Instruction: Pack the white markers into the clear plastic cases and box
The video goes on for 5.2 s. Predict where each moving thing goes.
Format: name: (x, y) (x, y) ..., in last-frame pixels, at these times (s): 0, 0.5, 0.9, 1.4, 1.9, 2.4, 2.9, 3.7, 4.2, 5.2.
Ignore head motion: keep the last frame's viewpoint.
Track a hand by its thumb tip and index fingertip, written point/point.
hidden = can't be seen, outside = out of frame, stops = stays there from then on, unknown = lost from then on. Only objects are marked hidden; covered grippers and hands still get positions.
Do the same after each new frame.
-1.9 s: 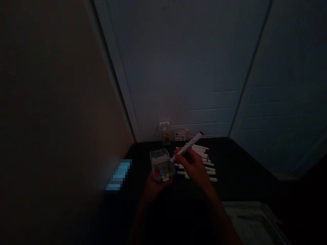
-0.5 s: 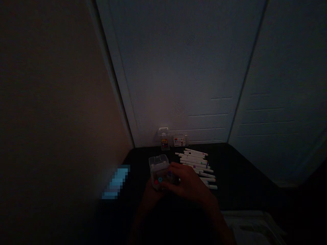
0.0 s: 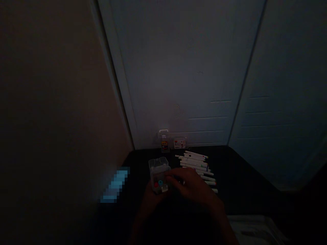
white marker with black ends: hidden hidden hidden (197, 191) (194, 185) (195, 152) (189, 149) (166, 162) (156, 165) (155, 169)
right hand: (167, 179)/(162, 178) (167, 184)/(161, 181) (178, 170)/(174, 166) (194, 190)/(189, 189) (190, 186)/(185, 182) (205, 153)/(206, 153) (186, 156)/(185, 150) (165, 165)/(163, 165) (157, 168)/(151, 150) (155, 170)/(151, 171)

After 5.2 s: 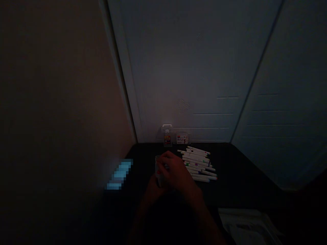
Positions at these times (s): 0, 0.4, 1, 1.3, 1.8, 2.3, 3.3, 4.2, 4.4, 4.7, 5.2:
white marker with light blue ends: (197, 179) (197, 179) (191, 178) (192, 180) (186, 170) (202, 134) (190, 147) (177, 149) (175, 152) (167, 158) (163, 161)
right hand: (159, 163)/(154, 164) (162, 162)/(157, 163) (186, 175)/(183, 174) (184, 181)/(178, 177) (185, 171)/(182, 169) (211, 129)/(216, 126) (196, 141)/(197, 140) (185, 144)/(190, 135) (180, 145)/(182, 136) (167, 152)/(166, 145) (162, 159)/(161, 154)

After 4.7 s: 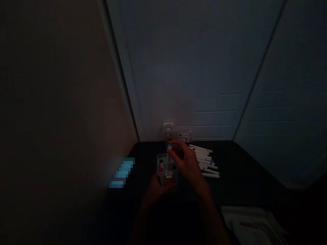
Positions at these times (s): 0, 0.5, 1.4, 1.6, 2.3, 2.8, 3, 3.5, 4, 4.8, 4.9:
white marker with light blue ends: (169, 155) (165, 158) (166, 162) (165, 162) (166, 162) (166, 162) (166, 162) (166, 161) (190, 151) (194, 173) (195, 175)
right hand: (169, 150)/(168, 143) (164, 157)/(162, 152) (164, 161)/(162, 157) (165, 161)/(162, 157) (168, 161)/(163, 156) (168, 161)/(164, 156) (167, 161)/(164, 156) (166, 158)/(166, 156) (204, 140)/(206, 139) (204, 169)/(204, 168) (207, 174)/(205, 171)

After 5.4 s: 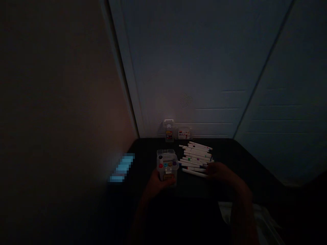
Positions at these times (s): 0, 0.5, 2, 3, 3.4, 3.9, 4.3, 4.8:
white marker with light blue ends: (197, 174) (196, 174) (196, 181) stops
white marker with dark blue cap: (191, 165) (191, 165) (192, 170) (194, 139) (199, 136) (198, 141) (199, 139) (194, 164)
right hand: (209, 179)/(206, 173) (201, 174)/(201, 170) (196, 176)/(194, 168) (200, 148)/(196, 152) (199, 146)/(196, 146) (193, 150)/(192, 147) (193, 146)/(191, 143) (201, 160)/(199, 160)

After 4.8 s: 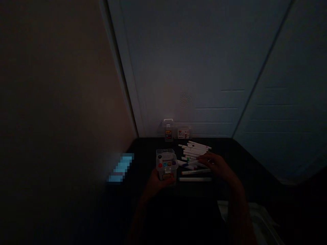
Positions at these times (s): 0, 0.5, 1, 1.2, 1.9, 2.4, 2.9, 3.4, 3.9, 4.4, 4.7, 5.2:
white marker with dark blue cap: (193, 163) (203, 170) (205, 174) (203, 175) (204, 178) stops
white marker with orange ends: (196, 171) (196, 171) (196, 171) (196, 171) (196, 172) (195, 171) (192, 150) (199, 139) (197, 140) stops
right hand: (199, 159)/(198, 159) (209, 167)/(207, 167) (212, 174)/(210, 171) (212, 173)/(210, 171) (203, 172)/(199, 170) (203, 173)/(199, 170) (197, 154)/(196, 152) (208, 140)/(207, 140) (203, 141)/(209, 132) (208, 141)/(218, 130) (207, 142)/(214, 130) (208, 141)/(215, 131)

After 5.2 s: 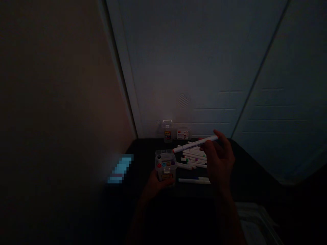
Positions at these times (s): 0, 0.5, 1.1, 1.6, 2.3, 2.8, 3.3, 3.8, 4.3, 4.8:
white marker with orange ends: (196, 144) (195, 143) (198, 129) (206, 130) (205, 140) (203, 147) (205, 152) (202, 151) (186, 142) (168, 148)
right hand: (207, 142)/(214, 131) (207, 140)/(214, 131) (208, 139)/(211, 143) (205, 141)/(207, 137) (200, 142)/(195, 140) (203, 141)/(199, 141) (207, 140)/(198, 144) (203, 142)/(200, 142) (189, 141)/(194, 136) (166, 147)/(166, 142)

